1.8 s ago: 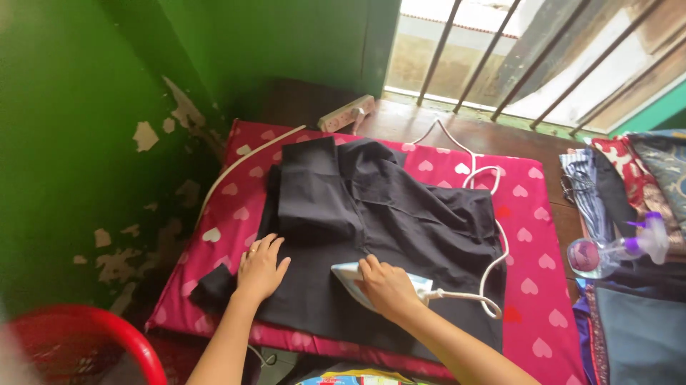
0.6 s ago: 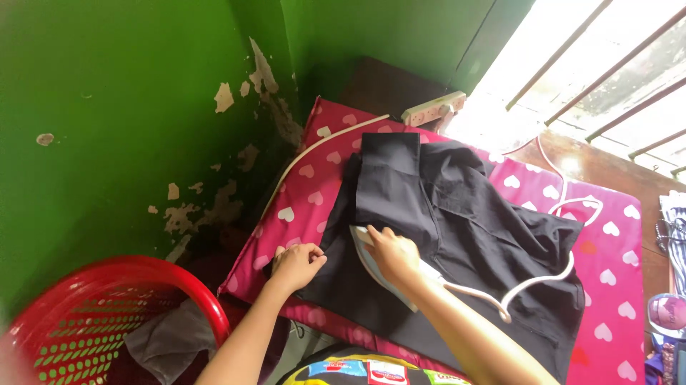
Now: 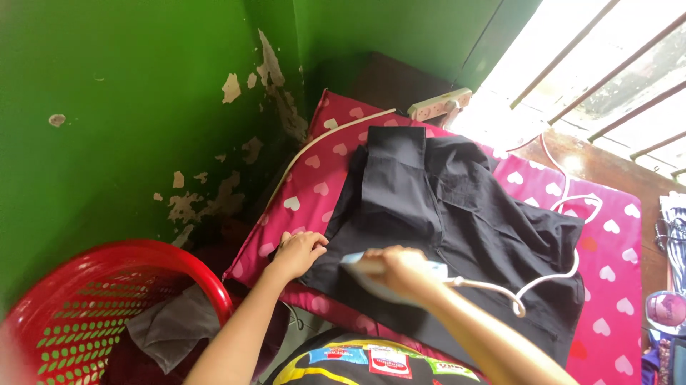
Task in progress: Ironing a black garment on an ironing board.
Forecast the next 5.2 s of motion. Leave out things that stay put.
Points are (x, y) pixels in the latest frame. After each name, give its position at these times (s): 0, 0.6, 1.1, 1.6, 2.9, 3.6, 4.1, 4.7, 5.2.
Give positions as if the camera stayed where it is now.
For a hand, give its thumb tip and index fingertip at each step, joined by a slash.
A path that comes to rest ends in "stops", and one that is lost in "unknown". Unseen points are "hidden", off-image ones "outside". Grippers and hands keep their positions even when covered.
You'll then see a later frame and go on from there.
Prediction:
white and blue iron: (392, 275) (426, 309) (520, 356) (582, 377) (627, 353) (627, 353) (627, 353) (615, 353) (505, 342)
black garment: (439, 235) (444, 246) (441, 242) (448, 253) (454, 247) (446, 244) (441, 243) (447, 250) (442, 242)
left hand: (324, 251)/(323, 244) (372, 264)/(382, 249) (434, 294)/(438, 268) (441, 301)/(442, 265) (425, 193)/(437, 161) (361, 269)/(386, 252) (351, 287)/(360, 284) (427, 294)/(443, 271) (422, 288)/(433, 260)
right hand: (371, 273)/(365, 253) (403, 312)/(395, 289) (488, 358)/(479, 328) (549, 357)/(550, 331) (546, 312)/(591, 288) (520, 323)/(532, 304) (542, 356)/(543, 332) (623, 331)/(643, 329) (493, 337)/(521, 334)

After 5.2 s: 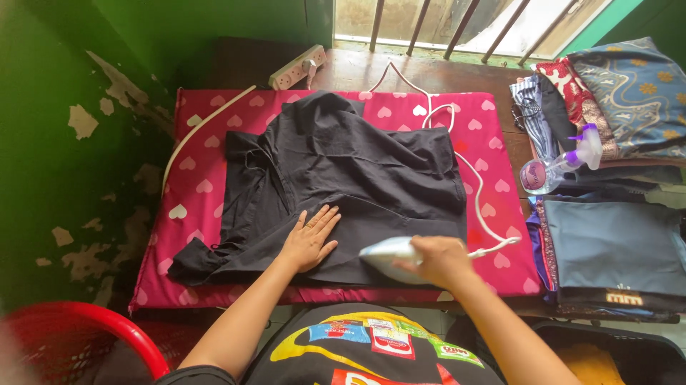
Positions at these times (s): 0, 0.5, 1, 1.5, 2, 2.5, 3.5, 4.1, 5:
white and blue iron: (409, 259) (388, 233) (355, 220) (361, 254) (355, 262) (321, 263) (305, 239) (371, 262) (456, 247)
left hand: (335, 244)/(337, 215) (301, 245)/(298, 219) (247, 248)/(248, 245) (271, 245)/(268, 237) (279, 236)/(277, 232) (249, 254)/(242, 251) (240, 255)/(238, 249) (314, 235)/(321, 218) (344, 250)/(338, 217)
right hand: (397, 259)/(419, 247) (368, 231)/(392, 224) (340, 215)/(364, 208) (348, 260)/(367, 245) (345, 274)/(361, 256) (311, 269)/(329, 251) (294, 237)/(317, 224) (357, 265)/(377, 252) (436, 237)/(458, 229)

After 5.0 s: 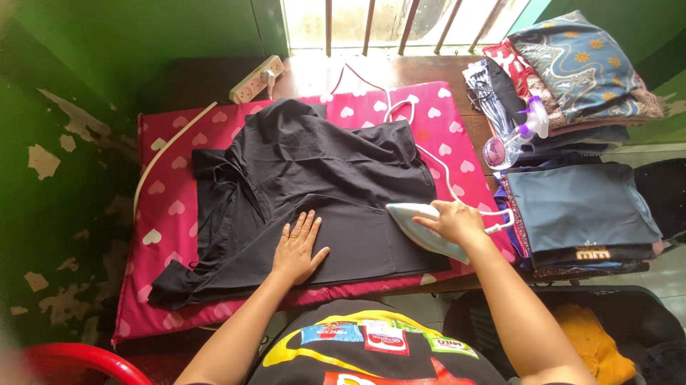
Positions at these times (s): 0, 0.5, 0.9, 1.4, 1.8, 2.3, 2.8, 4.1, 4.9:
white and blue iron: (431, 229) (426, 243) (460, 224) (463, 160) (463, 160) (463, 160) (463, 160) (433, 145) (316, 147)
black garment: (311, 203) (310, 201) (309, 199) (312, 197) (320, 192) (322, 188) (331, 184) (326, 197) (313, 195)
left hand: (328, 250)/(316, 218) (328, 250)/(317, 218) (327, 250)/(316, 217) (311, 215)/(303, 191) (273, 133)/(257, 117) (278, 120)/(262, 120) (260, 106)/(247, 97) (238, 158)/(228, 143) (212, 165)/(196, 154)
right hand: (413, 223)/(434, 212) (407, 237)/(429, 228) (445, 209)/(469, 206) (448, 157)/(465, 136) (419, 140)/(418, 124) (396, 128)/(388, 117) (411, 118)/(405, 116) (423, 156)/(441, 149) (309, 155)/(326, 142)

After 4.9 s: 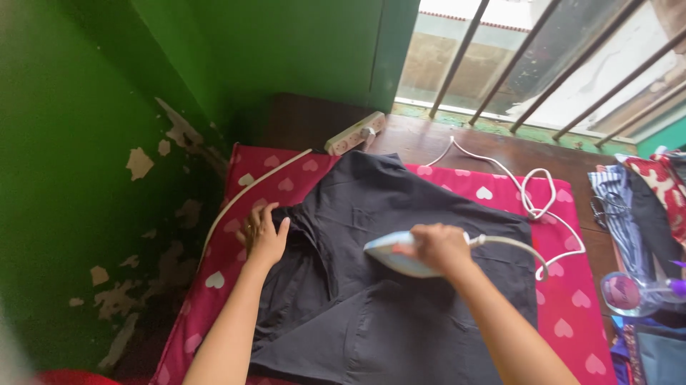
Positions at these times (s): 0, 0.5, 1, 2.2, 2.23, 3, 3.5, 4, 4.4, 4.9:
white and blue iron: (413, 252) (364, 219) (343, 201) (370, 238) (378, 230) (488, 242) (509, 321) (465, 306) (505, 327) (502, 332)
left hand: (287, 220)/(275, 204) (263, 221)/(253, 212) (247, 230)/(243, 219) (290, 215)/(287, 211) (291, 216)/(290, 208) (386, 238)/(377, 212) (391, 243)/(377, 214) (374, 256)/(367, 230) (368, 266)/(361, 236) (370, 269)/(361, 238)
right hand: (396, 248)/(418, 236) (347, 210)/(374, 207) (326, 191)/(351, 188) (357, 231)/(380, 223) (365, 221)/(389, 216) (454, 230)/(479, 225) (482, 324)/(495, 303) (431, 300)/(452, 284) (474, 318)/(487, 297) (467, 323)/(489, 304)

